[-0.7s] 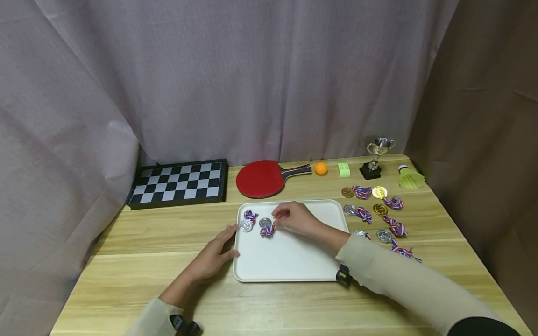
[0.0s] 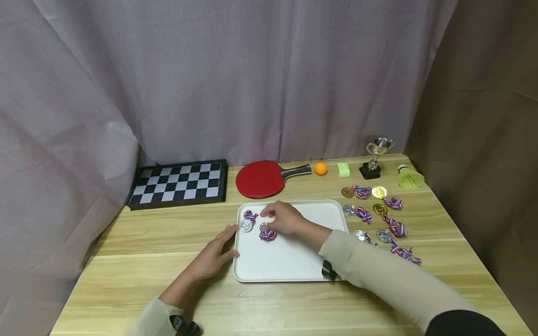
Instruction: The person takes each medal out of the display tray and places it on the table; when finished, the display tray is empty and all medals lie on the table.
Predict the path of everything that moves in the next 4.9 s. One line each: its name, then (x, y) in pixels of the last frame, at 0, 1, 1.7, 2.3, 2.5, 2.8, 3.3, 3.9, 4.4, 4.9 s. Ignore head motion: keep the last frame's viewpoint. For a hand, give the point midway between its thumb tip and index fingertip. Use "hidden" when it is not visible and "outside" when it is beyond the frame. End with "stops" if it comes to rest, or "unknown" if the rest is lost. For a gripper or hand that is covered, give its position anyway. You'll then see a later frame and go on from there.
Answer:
silver medal with striped ribbon: (267, 231) (270, 229) (306, 225) (397, 219) (416, 211) (418, 203) (415, 203) (421, 203) stops
right hand: (271, 222) (279, 220) (305, 211) (395, 202) (411, 197) (420, 193) (417, 192) (414, 187) (371, 197) (313, 215)

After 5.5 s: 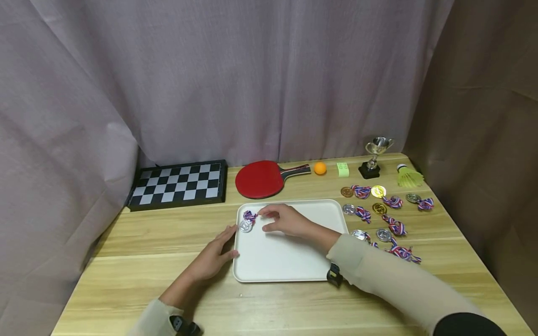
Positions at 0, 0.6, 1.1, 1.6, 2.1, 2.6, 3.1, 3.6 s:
silver medal with striped ribbon: (248, 221) (249, 224) (254, 223) (268, 219) (309, 212) (384, 214) (424, 222) (420, 224)
right hand: (269, 221) (255, 224) (261, 222) (272, 219) (313, 210) (386, 208) (431, 215) (428, 219)

